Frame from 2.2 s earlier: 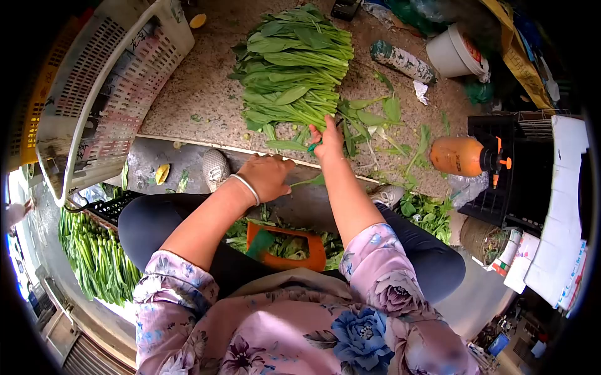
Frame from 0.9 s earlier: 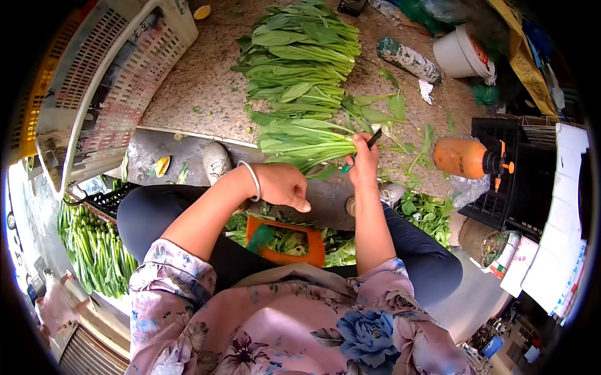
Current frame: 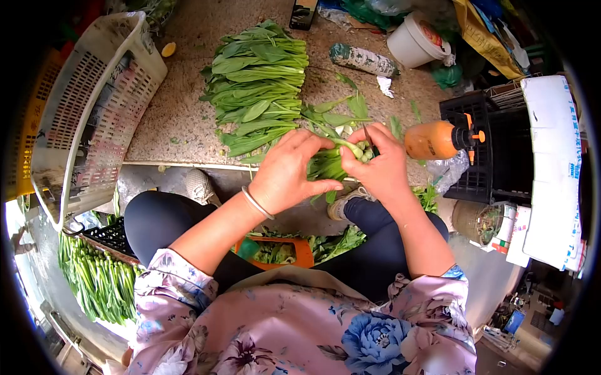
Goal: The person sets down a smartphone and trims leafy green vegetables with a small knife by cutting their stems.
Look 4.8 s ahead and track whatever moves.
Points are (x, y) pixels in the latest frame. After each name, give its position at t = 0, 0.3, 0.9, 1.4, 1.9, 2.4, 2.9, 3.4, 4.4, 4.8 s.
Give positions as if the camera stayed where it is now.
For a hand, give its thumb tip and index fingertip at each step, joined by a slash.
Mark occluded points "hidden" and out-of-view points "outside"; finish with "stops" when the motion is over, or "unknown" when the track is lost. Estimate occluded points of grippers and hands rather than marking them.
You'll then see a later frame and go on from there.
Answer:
small knife with green handle: (368, 145) (364, 141) (352, 130) (349, 141) (347, 154) (341, 153) (341, 145) (335, 151) (339, 158) (340, 161)
bunch of leafy greens: (333, 159) (335, 151) (302, 152) (297, 160) (295, 163) (292, 171) (292, 169) (288, 173) (273, 159) (275, 164)
left hand: (337, 185)/(329, 151) (337, 175)/(329, 141) (329, 161)/(330, 121) (319, 169)/(327, 135) (320, 170)/(326, 148) (320, 178)/(328, 156) (320, 172)/(324, 153) (316, 176)/(317, 162) (298, 166)/(295, 144) (302, 156)/(291, 127)
right hand: (344, 153)/(354, 142) (331, 143)/(342, 134) (355, 138)/(344, 108) (349, 150)/(335, 125) (341, 164)/(330, 123) (342, 161)/(330, 140) (343, 152)/(334, 128) (333, 158)/(323, 134) (313, 141)/(305, 131) (328, 131)/(320, 116)

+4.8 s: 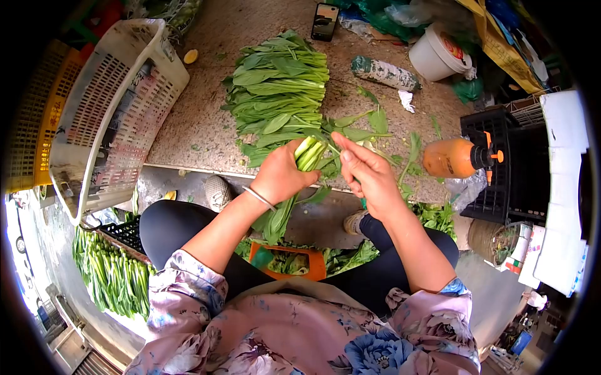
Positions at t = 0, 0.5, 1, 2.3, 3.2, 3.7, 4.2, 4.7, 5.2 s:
small knife with green handle: (355, 183) (350, 190) (344, 197) (360, 170) (366, 175) (375, 177) (369, 178) (353, 174) (313, 145)
bunch of leafy greens: (292, 181) (292, 174) (303, 159) (312, 194) (265, 176) (95, 296) (106, 276) hidden hidden
left hand: (318, 175)/(308, 145) (314, 163)/(309, 133) (322, 168)/(316, 120) (340, 195)/(331, 155) (304, 183)/(291, 138) (101, 281)/(88, 262) (123, 278)/(101, 268) (242, 191)/(237, 163) (257, 197)/(258, 167)
right hand: (344, 153)/(337, 136) (332, 159)/(327, 140) (324, 152)/(326, 148) (347, 153)/(341, 155) (364, 132)/(347, 122) (368, 142)/(352, 135) (352, 157)/(347, 152) (337, 156)/(333, 157) (319, 117)/(318, 125)

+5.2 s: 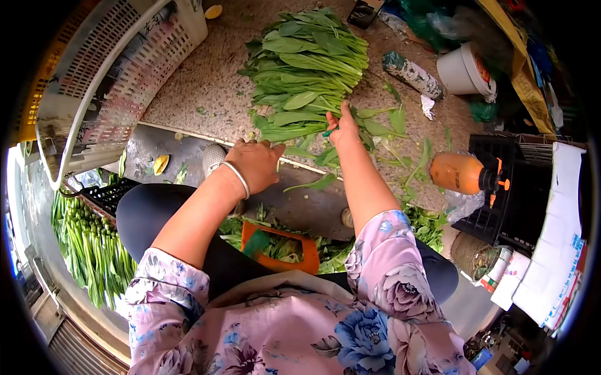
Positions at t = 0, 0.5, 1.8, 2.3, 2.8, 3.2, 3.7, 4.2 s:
small knife with green handle: (332, 130) (325, 156) (372, 163) (427, 153) (444, 173) (434, 172) (438, 169) (442, 165)
bunch of leafy greens: (299, 122) (306, 122) (333, 144) (359, 165) (388, 225) (396, 180) (396, 167) (387, 176)
left hand: (274, 179)/(280, 146) (279, 186)/(286, 154) (281, 184)/(290, 151) (292, 169)/(299, 138) (385, 236)/(398, 178) (381, 199)/(391, 172) (379, 183)/(392, 158) (367, 191)/(381, 172)
right hand: (345, 104)/(341, 111) (335, 131)/(335, 133) (372, 141)/(368, 146) (412, 141)/(412, 139) (422, 171)/(415, 160) (431, 134)/(422, 142) (442, 179)/(435, 142) (434, 178)/(428, 148)

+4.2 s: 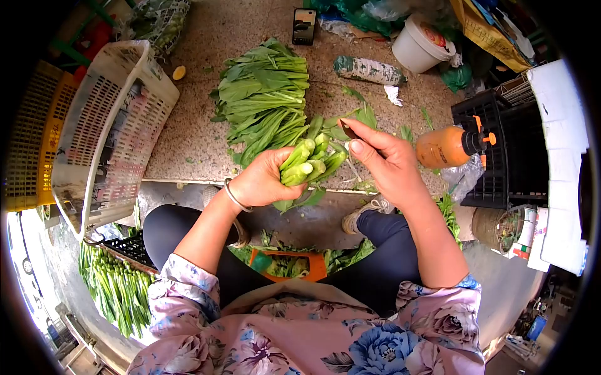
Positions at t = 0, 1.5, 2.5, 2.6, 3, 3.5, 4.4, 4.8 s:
small knife with green handle: (357, 139) (333, 167) (320, 141) (323, 139) (326, 140) (348, 163) (349, 159) (340, 149)
bunch of leafy greens: (305, 169) (290, 171) (279, 147) (279, 147) (273, 147) (272, 151) (276, 153) (292, 187)
left hand: (306, 188)/(314, 168) (300, 189)/(312, 166) (292, 156)/(289, 130) (291, 153)/(287, 127) (284, 148)/(281, 124) (280, 150)/(281, 131) (284, 159)/(283, 137) (312, 185)/(321, 166)
right hand: (347, 154)/(339, 130) (326, 178)/(313, 141) (315, 152)/(312, 123) (318, 145)/(314, 120) (323, 139)/(320, 117) (334, 127)/(331, 113) (335, 125)/(333, 118) (322, 129)/(320, 142)

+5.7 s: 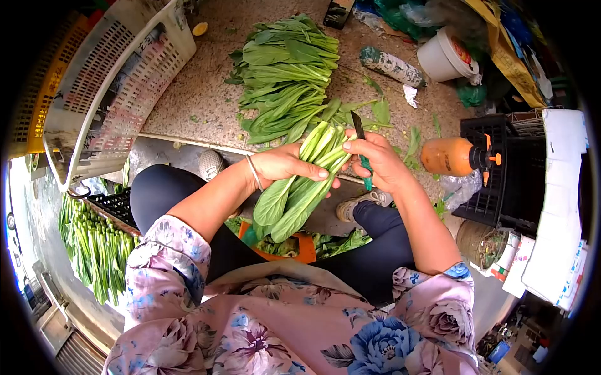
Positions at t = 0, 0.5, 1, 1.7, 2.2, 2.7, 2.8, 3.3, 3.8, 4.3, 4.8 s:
small knife with green handle: (362, 150) (358, 147) (375, 153) (323, 128) (389, 111) (386, 127) (387, 123) (387, 130) (381, 131) (379, 131) (396, 142)
bunch of leafy greens: (302, 180) (294, 178) (286, 192) (252, 165) (300, 132) (316, 134) (317, 132) (321, 133) (318, 138) (318, 141) (315, 143)
leafy green stalk: hidden hidden (290, 123) (297, 120) (336, 123) (353, 134) (353, 130) (355, 138) (351, 144) (349, 147) (355, 144)
left hand: (330, 177)/(344, 160) (308, 165)/(336, 167) (300, 206)/(304, 191) (273, 177)/(280, 163) (315, 138)/(317, 116) (340, 142)/(339, 119) (339, 139)/(338, 116) (342, 142)/(342, 118) (338, 148)/(340, 125) stops
right hand: (348, 140)/(341, 141) (347, 146)/(333, 139) (354, 142)/(353, 140) (327, 101)/(329, 106) (361, 115)/(367, 109) (380, 123)/(376, 108) (387, 123)/(378, 105) (385, 134)/(377, 117) (378, 137)/(375, 111) (376, 137)/(370, 117) (383, 121)/(376, 114)

